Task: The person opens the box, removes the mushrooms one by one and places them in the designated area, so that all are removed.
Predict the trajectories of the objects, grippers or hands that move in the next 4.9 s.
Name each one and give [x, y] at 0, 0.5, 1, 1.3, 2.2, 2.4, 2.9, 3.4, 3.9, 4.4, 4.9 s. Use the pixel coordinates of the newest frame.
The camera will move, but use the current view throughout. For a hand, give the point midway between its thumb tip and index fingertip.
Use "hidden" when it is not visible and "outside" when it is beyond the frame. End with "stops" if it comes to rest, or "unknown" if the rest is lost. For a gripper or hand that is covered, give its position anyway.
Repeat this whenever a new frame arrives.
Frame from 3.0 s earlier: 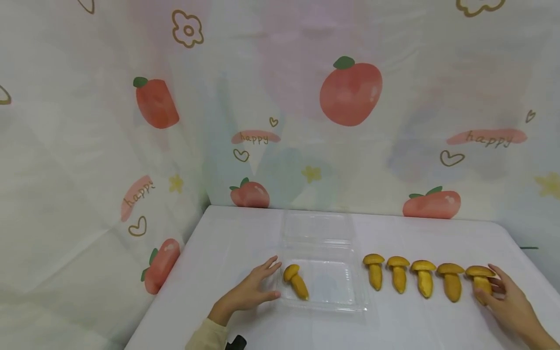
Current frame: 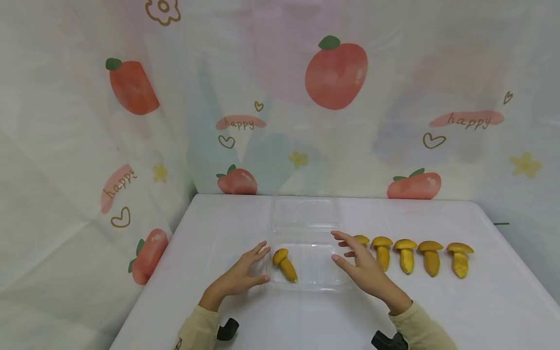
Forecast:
ochre yellow mushroom: [285, 264] [285, 264] [285, 264] [285, 264] [285, 264] [285, 264] [289, 259] [301, 256] [316, 253] [335, 249] [353, 248]
right hand: [340, 243] [313, 252] [297, 254] [293, 254] [289, 257] [289, 258] [296, 254] [308, 252] [323, 249] [341, 247] [360, 245]

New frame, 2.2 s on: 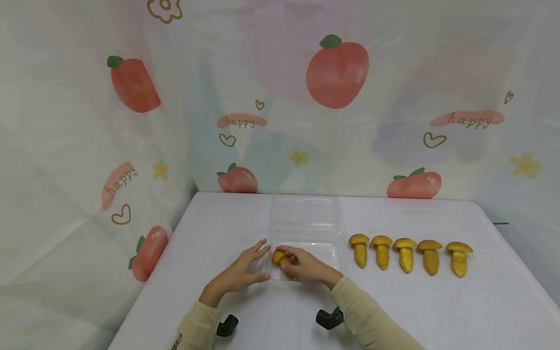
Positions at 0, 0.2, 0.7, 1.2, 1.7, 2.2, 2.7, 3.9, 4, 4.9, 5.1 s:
ochre yellow mushroom: [284, 262] [285, 263] [289, 257] [301, 254] [316, 251] [335, 247] [353, 247] [399, 247] [405, 248] [443, 254] [450, 252]
right hand: [289, 256] [289, 257] [296, 253] [307, 251] [323, 248] [341, 245] [359, 244] [405, 244] [411, 244] [449, 248] [457, 247]

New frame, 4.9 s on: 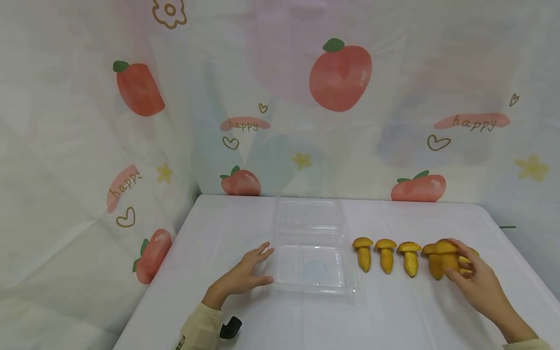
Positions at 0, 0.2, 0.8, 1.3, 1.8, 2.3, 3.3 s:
ochre yellow mushroom: [449, 258] [455, 256] [470, 258] [483, 260] [494, 262] stops
right hand: [454, 252] [462, 251] [478, 250] [492, 252] [504, 255] [509, 259] [507, 260]

